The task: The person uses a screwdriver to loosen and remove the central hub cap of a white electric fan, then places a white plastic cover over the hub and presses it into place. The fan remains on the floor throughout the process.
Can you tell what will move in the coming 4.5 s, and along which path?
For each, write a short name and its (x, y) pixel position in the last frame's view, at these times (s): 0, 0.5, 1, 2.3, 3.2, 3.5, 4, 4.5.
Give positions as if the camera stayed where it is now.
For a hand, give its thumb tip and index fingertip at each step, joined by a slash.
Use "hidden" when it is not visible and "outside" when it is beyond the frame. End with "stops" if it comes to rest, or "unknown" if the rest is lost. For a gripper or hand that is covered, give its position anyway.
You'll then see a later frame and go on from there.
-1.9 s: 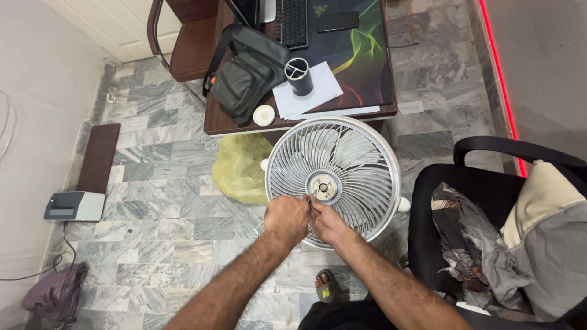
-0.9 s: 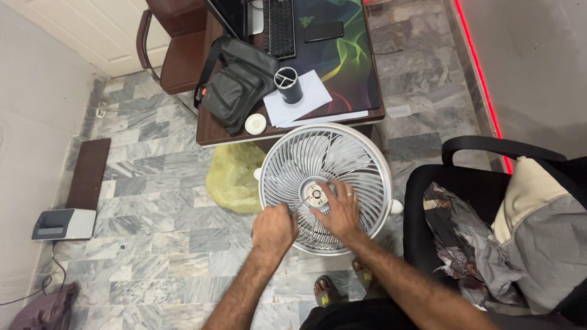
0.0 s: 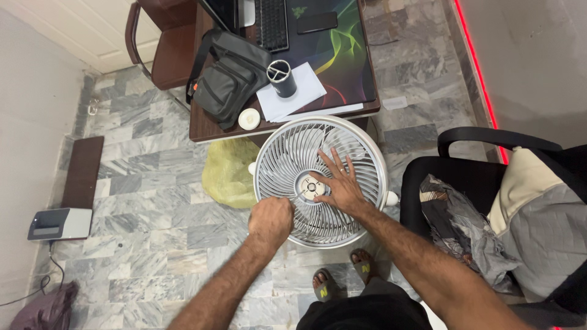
green-handled screwdriver: (292, 201) (292, 203) (279, 211) (299, 214) (299, 212) (305, 210) stops
left hand: (286, 216)/(284, 218) (282, 219)/(280, 216) (281, 216)/(272, 220) (301, 216)/(291, 229) (303, 229)/(304, 219) (301, 225)/(298, 220) (300, 223)/(298, 220) (303, 221)/(305, 208)

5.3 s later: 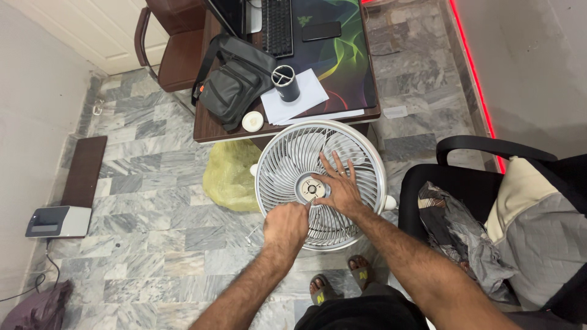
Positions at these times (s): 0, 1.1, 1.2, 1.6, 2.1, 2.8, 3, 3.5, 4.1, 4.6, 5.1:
left hand: (307, 211)/(298, 217) (301, 219)/(300, 214) (302, 221)/(308, 211) (297, 217)/(295, 213) (300, 220)/(297, 213) (310, 216)/(292, 190) (298, 219)/(295, 214) (301, 221)/(298, 218) (301, 228)/(304, 217) (300, 225)/(298, 217) (298, 221)/(297, 218)

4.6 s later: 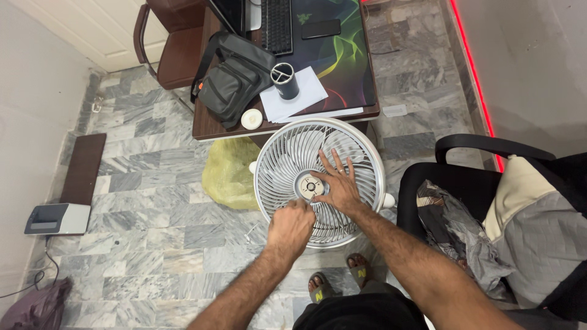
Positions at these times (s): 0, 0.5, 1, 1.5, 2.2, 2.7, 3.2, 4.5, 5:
green-handled screwdriver: (308, 204) (307, 204) (307, 205) (308, 205) (311, 207) (300, 209) (304, 211) (312, 206) (297, 211)
left hand: (300, 223)/(298, 214) (298, 218)/(297, 216) (303, 215)/(301, 220) (317, 214)/(290, 212) (302, 225)/(303, 217) (301, 210)/(289, 223) (304, 221)/(292, 224) (297, 230)/(295, 230) (286, 225)/(288, 212)

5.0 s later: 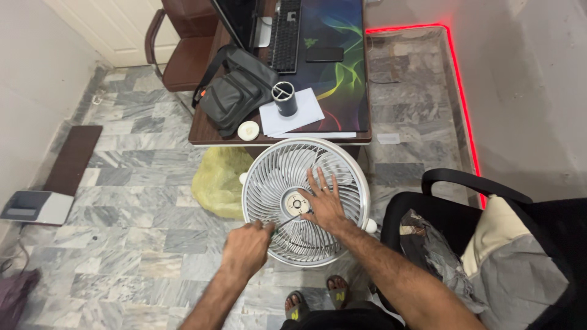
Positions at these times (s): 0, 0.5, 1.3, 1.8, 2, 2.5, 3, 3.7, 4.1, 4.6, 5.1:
green-handled screwdriver: (276, 226) (242, 199) (272, 124) (324, 119) stops
round white plastic hub cap: (249, 130) (249, 130) (249, 130) (249, 130) (249, 136) (263, 143) (334, 195) outside outside (563, 326) (573, 328)
gray patterned cloth rag: (437, 259) (437, 259) (437, 259) (437, 259) (437, 259) (437, 259) (437, 259) (437, 259) (492, 253) outside (586, 300)
left hand: (266, 238)/(270, 225) (253, 204)/(246, 193) (268, 141)/(268, 133) (259, 151)/(252, 124) (254, 154)/(256, 129) (280, 175)/(276, 140) (334, 229)/(347, 175) (440, 250)/(440, 245) (463, 245)/(452, 241) outside (538, 318)/(563, 303)
right hand: (302, 220)/(299, 191) (302, 206)/(303, 187) (304, 196)/(311, 176) (302, 194)/(314, 178) (304, 195)/(315, 179) (305, 191)/(314, 185) (373, 215)/(345, 201) outside/(539, 309) outside/(563, 312) (577, 315)/(517, 286) outside/(549, 279)

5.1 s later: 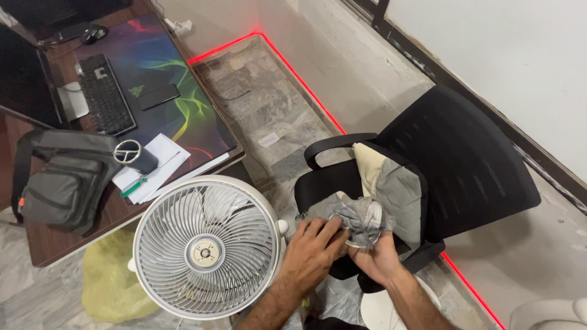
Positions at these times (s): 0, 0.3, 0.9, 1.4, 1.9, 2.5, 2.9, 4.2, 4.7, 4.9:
round white plastic hub cap: (358, 242) (355, 230) (351, 216) (377, 199) (429, 191) (307, 288) outside outside outside outside
gray patterned cloth rag: (353, 220) (320, 213) (318, 205) (322, 222) (368, 191) (331, 245) (283, 314) stops
left hand: (340, 250)/(345, 231) (298, 201)/(308, 198) (335, 236)/(336, 199) (303, 206)/(310, 195) (372, 188)/(382, 185) (333, 292)/(318, 221) outside/(237, 288) outside/(145, 314) outside/(161, 288) (212, 329)/(157, 289)
right hand: (380, 215)/(349, 211) (373, 204)/(338, 220) (375, 204)/(349, 195) (411, 187)/(359, 183) (464, 186)/(405, 178) (366, 222)/(307, 237) (291, 273)/(236, 293) outside/(188, 277) (226, 262)/(197, 275) (229, 259)/(197, 268)

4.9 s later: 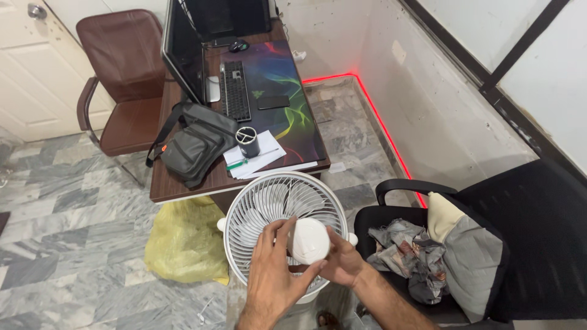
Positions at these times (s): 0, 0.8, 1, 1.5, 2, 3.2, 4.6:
round white plastic hub cap: (309, 240) (297, 237) (295, 237) (280, 222) (281, 236) stops
left hand: (321, 266)/(291, 218) (305, 259)/(281, 216) (303, 261)/(281, 213) (288, 245)/(262, 200) (286, 253)/(270, 223) (289, 253)/(275, 223) (291, 248)/(274, 227)
right hand: (332, 227)/(300, 228) (322, 227)/(296, 229) (317, 227)/(290, 229) (322, 220)/(292, 221) (300, 255)/(300, 214) (300, 258)/(291, 218) (295, 251)/(291, 218)

